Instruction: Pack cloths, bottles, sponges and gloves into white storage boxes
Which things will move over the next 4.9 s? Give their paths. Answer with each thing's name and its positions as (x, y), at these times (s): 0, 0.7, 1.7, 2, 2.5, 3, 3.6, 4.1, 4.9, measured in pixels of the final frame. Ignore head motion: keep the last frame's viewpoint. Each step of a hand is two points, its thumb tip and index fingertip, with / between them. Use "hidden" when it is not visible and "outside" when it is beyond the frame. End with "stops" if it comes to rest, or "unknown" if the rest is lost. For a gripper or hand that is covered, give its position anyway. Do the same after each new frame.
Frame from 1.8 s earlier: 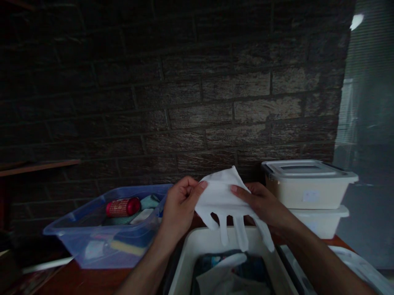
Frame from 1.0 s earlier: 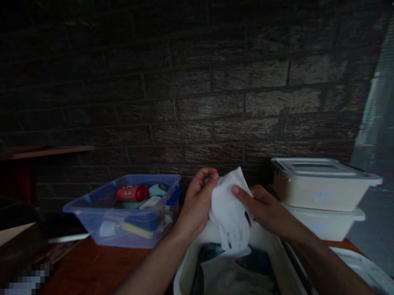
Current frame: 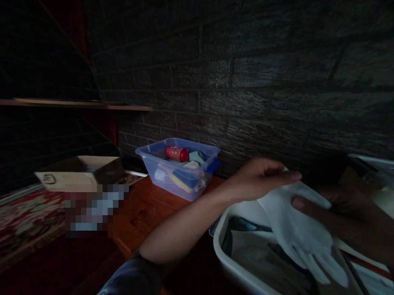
white fabric glove: (294, 220) (279, 198) (282, 216) (259, 178) (255, 188) (258, 189) (249, 163) (256, 180) (251, 177)
left hand: (307, 179)/(295, 191) (306, 171)/(292, 186) (297, 176)/(288, 178) (266, 144)/(254, 154) (277, 150)/(263, 160) (276, 151)/(261, 160) (244, 127)/(234, 138) (263, 136)/(251, 147) (267, 136)/(255, 148)
right hand: (295, 202)/(300, 216) (287, 205)/(278, 199) (280, 200)/(275, 208) (307, 187)/(294, 198) (295, 197)/(291, 201) (275, 213)/(264, 211) (314, 188)/(310, 200) (289, 207)/(274, 189) (276, 207)/(270, 199)

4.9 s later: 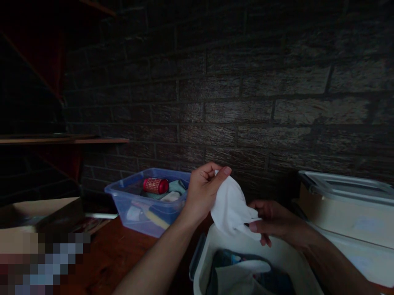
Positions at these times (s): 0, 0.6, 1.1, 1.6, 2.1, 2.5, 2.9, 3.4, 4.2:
white fabric glove: (229, 205) (226, 200) (234, 212) (231, 213) (223, 195) (228, 211) (235, 218) (232, 215) (236, 199)
left hand: (235, 169)/(228, 179) (224, 164)/(219, 173) (231, 168)/(225, 177) (231, 168)/(226, 177) (215, 158)/(210, 168) (228, 165)/(223, 176) (234, 169)/(229, 179) (241, 173)/(235, 181) (233, 166)/(230, 176)
right hand: (254, 232)/(250, 223) (259, 235)/(263, 232) (263, 248)/(254, 241) (252, 256)/(245, 244) (264, 232)/(267, 241) (258, 252)/(248, 233) (254, 256)/(264, 232) (259, 280)/(246, 253) (248, 250)/(235, 207)

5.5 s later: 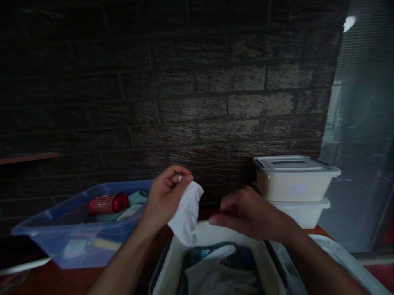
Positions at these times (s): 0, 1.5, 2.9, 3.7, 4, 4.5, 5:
white fabric glove: (187, 211) (207, 198) (197, 210) (221, 214) (222, 209) (217, 200) (209, 199)
left hand: (193, 177)/(189, 177) (193, 178)/(195, 183) (201, 199)/(202, 213) (208, 182)/(215, 192) (218, 191)/(223, 193) (209, 182)/(210, 186) (201, 179)/(201, 185)
right hand: (211, 225)/(225, 227) (220, 199)/(217, 203) (221, 215)/(214, 186) (224, 180)/(226, 194) (228, 177)/(229, 191) (219, 182)/(213, 182) (208, 193)/(205, 199)

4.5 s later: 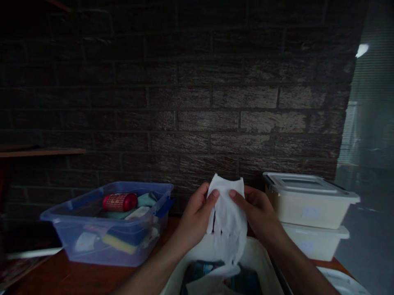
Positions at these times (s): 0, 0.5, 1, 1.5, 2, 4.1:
white fabric glove: (227, 211) (219, 208) (228, 208) (230, 226) (223, 213) (223, 241)
left hand: (221, 191)/(220, 196) (213, 188)/(212, 194) (230, 206)/(232, 198) (212, 188)/(221, 195) (207, 189)/(204, 196) (202, 227)/(201, 232)
right hand: (231, 193)/(224, 192) (220, 203)/(215, 208) (228, 195)/(230, 206) (229, 218)/(229, 226) (239, 227)/(238, 226) (240, 227)/(241, 242)

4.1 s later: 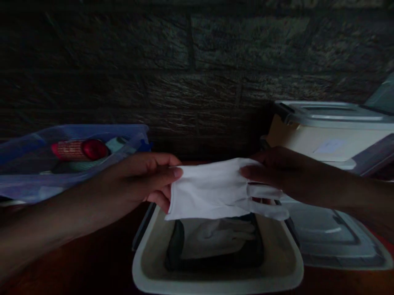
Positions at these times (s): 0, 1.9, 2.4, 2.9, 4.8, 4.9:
white fabric glove: (217, 190) (215, 227) (211, 233) stops
left hand: (183, 176)/(184, 180) (187, 242)/(188, 254) unknown
right hand: (243, 173)/(242, 188) (247, 244)/(243, 244) (235, 231)/(238, 223) (230, 208)/(230, 211) (237, 200)/(231, 203) (237, 199)/(229, 198)

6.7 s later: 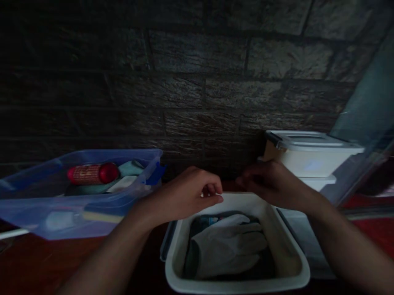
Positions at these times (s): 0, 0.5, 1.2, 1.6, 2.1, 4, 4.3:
left hand: (223, 200)/(222, 200) (226, 202)/(227, 203) (221, 191)/(219, 193) (218, 193)/(217, 191) (215, 194)/(217, 197) (218, 222)/(222, 234) (222, 208)/(221, 215)
right hand: (241, 183)/(247, 192) (253, 181)/(264, 192) (249, 181)/(250, 188) (248, 183)/(247, 189) (245, 186)/(243, 191) unknown

